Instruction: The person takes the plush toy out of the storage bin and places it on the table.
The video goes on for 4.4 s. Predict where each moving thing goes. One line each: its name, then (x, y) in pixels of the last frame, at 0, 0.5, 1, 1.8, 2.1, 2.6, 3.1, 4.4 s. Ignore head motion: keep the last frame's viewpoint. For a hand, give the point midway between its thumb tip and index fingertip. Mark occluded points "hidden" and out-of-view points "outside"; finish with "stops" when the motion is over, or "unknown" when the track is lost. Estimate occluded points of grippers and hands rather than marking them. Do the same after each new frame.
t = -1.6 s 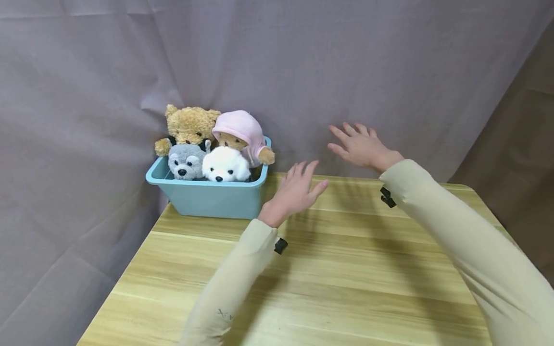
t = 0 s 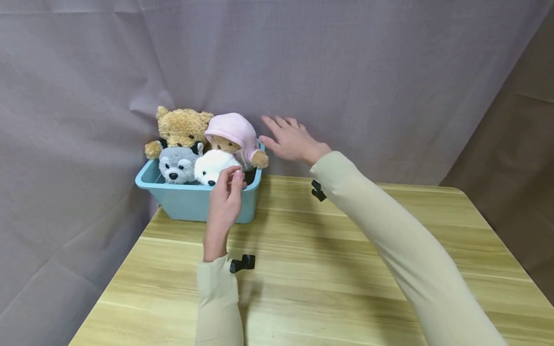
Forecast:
left hand: (250, 170) (218, 175) (193, 193) stops
right hand: (271, 127) (256, 128) (246, 130) (233, 131) (233, 131) (232, 135) (230, 133) (235, 125)

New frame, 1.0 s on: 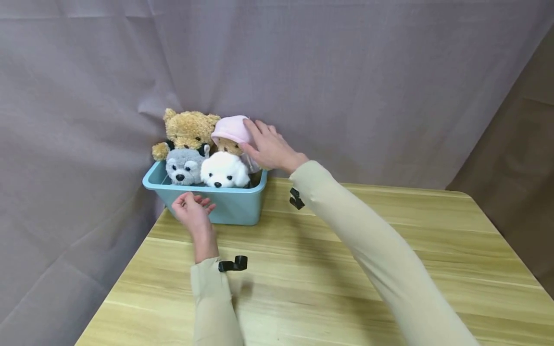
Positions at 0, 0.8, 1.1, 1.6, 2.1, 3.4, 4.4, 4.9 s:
teddy bear in pink hoodie: (235, 145) (233, 143) (234, 143) (233, 145) (234, 144) (237, 140) (246, 135) (249, 132)
right hand: (252, 132) (240, 133) (239, 133) (238, 137) (236, 135) (241, 127) (251, 118) (255, 112)

